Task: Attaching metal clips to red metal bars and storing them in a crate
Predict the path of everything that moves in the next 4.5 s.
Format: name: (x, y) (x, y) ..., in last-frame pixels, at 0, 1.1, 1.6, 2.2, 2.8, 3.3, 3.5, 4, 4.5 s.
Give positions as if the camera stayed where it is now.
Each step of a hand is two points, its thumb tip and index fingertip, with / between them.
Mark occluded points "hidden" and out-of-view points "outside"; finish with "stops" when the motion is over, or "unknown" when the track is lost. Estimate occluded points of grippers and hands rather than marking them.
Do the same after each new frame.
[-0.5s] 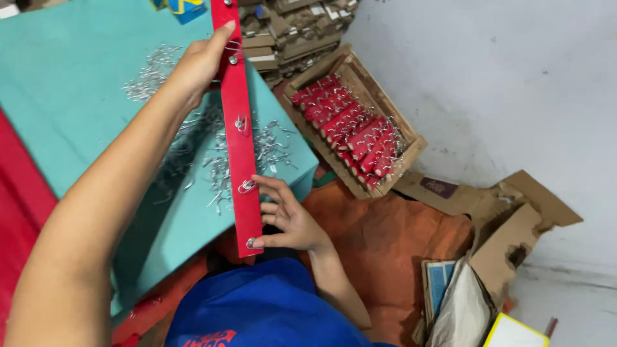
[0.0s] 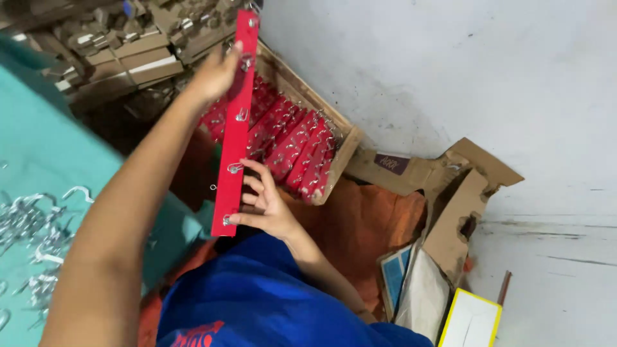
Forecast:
red bar with metal hooks: (237, 123) (277, 138) (263, 128) hidden hidden hidden hidden hidden hidden
left hand: (240, 41)/(219, 43) (270, 151)/(267, 160) (267, 149)/(255, 141) (70, 227)/(10, 200) outside outside outside outside outside
right hand: (233, 220)/(244, 163) (277, 130)/(284, 127) (263, 128)/(267, 115) (87, 177)/(55, 147) outside outside outside outside outside

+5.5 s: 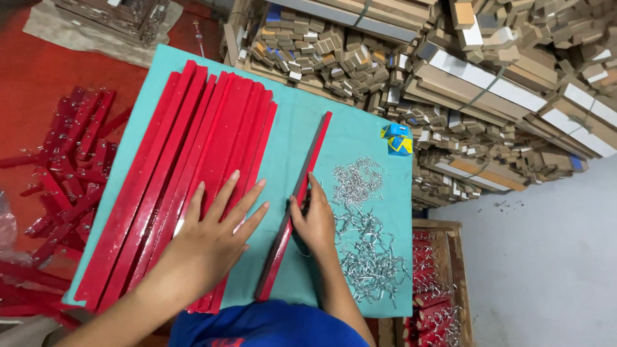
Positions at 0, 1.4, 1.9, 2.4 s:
left hand: (246, 246)/(268, 203) (313, 221)/(303, 181) (300, 201)/(297, 174) (305, 201)/(300, 166)
right hand: (293, 199)/(310, 174) (354, 192)/(359, 187) (366, 188)/(368, 189) (360, 179)/(361, 180)

